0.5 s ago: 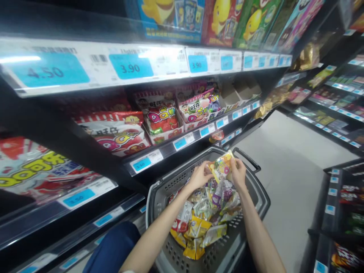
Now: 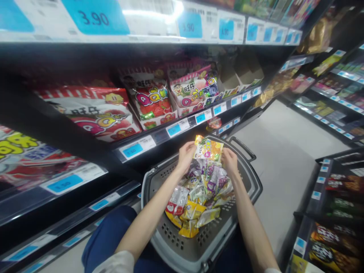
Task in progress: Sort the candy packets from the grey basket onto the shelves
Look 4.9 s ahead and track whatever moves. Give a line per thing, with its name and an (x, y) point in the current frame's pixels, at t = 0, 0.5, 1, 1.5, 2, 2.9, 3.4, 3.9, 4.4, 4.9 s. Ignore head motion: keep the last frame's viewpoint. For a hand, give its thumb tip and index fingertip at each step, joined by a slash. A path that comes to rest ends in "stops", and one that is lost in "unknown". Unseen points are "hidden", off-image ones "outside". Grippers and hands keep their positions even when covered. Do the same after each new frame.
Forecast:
yellow and white QQ gummy packet: (209, 149) (199, 148) (195, 156) (194, 158) (193, 159) (199, 149) (196, 151) (185, 165) (178, 171) (179, 170)
left hand: (198, 146)/(197, 143) (189, 140)/(183, 138) (193, 143)/(188, 140) (192, 143)/(186, 139) (192, 143)/(186, 140) (187, 141)/(184, 140) (185, 140)/(183, 138) (183, 140)/(182, 139) (175, 136)/(181, 137) (173, 137)/(179, 134)
right hand: (222, 149)/(220, 152) (211, 155)/(212, 157) (198, 172)/(201, 176) (201, 175)/(207, 179) (200, 176)/(207, 178) (210, 155)/(208, 152) (206, 158)/(207, 156) (195, 176)/(193, 177) (188, 184)/(185, 191) (191, 184)/(186, 189)

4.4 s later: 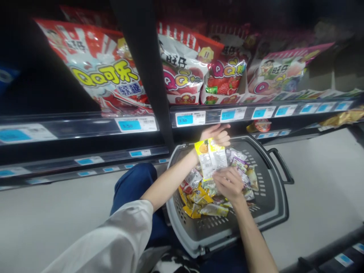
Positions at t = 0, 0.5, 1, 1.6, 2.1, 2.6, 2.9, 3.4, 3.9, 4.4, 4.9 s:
yellow and white QQ gummy packet: (211, 158) (210, 157) (209, 156) (210, 156) (229, 148) (234, 145) (232, 145) (232, 144) (232, 145) (241, 155) (262, 165)
left hand: (220, 123)/(228, 126) (217, 122)/(226, 122) (210, 119)/(222, 119) (210, 120)/(221, 119) (223, 121)/(228, 123) (228, 133)/(222, 128) (228, 133)/(220, 127) (227, 133)/(219, 126) (235, 140)/(227, 132) (243, 140)/(241, 139) (224, 143)/(228, 143)
right hand: (214, 174)/(210, 179) (216, 175)/(211, 178) (217, 173)/(213, 177) (217, 173)/(213, 177) (233, 164)/(237, 165) (240, 157)/(247, 157) (238, 158)/(242, 158) (238, 158)/(248, 163) (226, 162)/(237, 152) (235, 165)/(239, 149) (280, 169)/(248, 159)

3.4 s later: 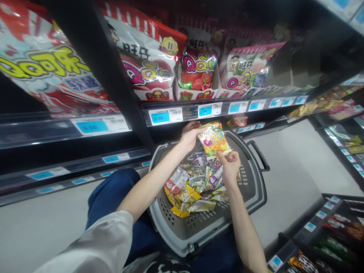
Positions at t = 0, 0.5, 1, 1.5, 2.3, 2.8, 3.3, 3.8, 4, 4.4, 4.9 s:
yellow and white QQ gummy packet: (214, 140) (213, 140) (222, 149) (241, 157) (236, 156) (302, 121) (306, 69) hidden hidden hidden hidden
left hand: (208, 129)/(200, 123) (216, 135)/(208, 128) (222, 135)/(221, 134) (206, 139)/(210, 139) (208, 146)/(208, 148) (208, 148)/(209, 148) (207, 147)/(208, 149) (206, 148)/(208, 149) (207, 148)/(208, 149) (209, 148)/(208, 149) (208, 163)/(210, 164)
right hand: (219, 152)/(230, 156) (209, 157)/(220, 147) (217, 160)/(221, 144) (256, 159)/(229, 153) (247, 164)/(228, 153) (288, 123)/(306, 116) (296, 63)/(334, 53) (274, 68)/(279, 67) (272, 75)/(270, 71) (280, 97)/(280, 81) (217, 202)/(215, 195)

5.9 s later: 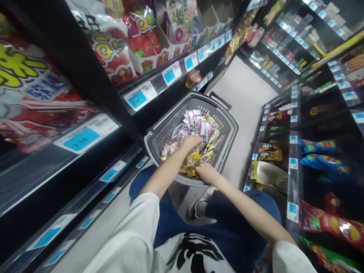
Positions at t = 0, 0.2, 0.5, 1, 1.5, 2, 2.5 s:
bright yellow candy packet: hidden hidden hidden hidden (200, 154) (221, 131) (214, 128)
left hand: (197, 146)/(199, 145) (199, 147)/(201, 146) (196, 149)/(198, 147) (191, 155)/(195, 155) (202, 146)/(202, 147) (215, 123)/(213, 120) (212, 120)/(205, 118)
right hand: (197, 170)/(195, 170) (198, 169)/(195, 169) (186, 192)/(185, 182) (193, 188)/(184, 179) (213, 169)/(211, 162) (220, 145)/(228, 127) (224, 146)/(220, 138)

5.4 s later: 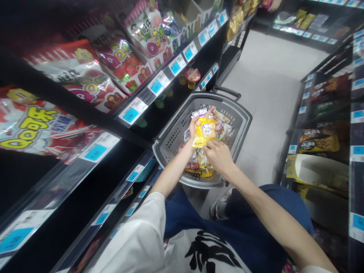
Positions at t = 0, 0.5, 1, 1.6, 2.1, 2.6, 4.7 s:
bright yellow candy packet: (204, 132) (202, 138) (204, 133) (217, 125) (210, 127) (209, 125) (301, 180)
right hand: (207, 150)/(206, 152) (204, 153)/(203, 155) (205, 146)/(202, 133) (222, 131)/(224, 130) (215, 140)/(220, 137) (213, 138)/(219, 136) (305, 188)/(306, 182)

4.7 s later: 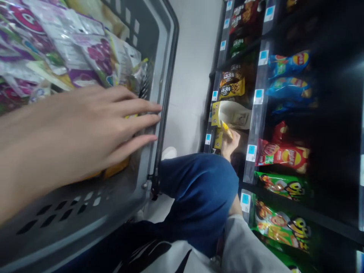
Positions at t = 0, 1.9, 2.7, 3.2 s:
left hand: (155, 147)/(161, 121) (148, 127)/(157, 118) (100, 105)/(110, 99) (133, 121)/(137, 109)

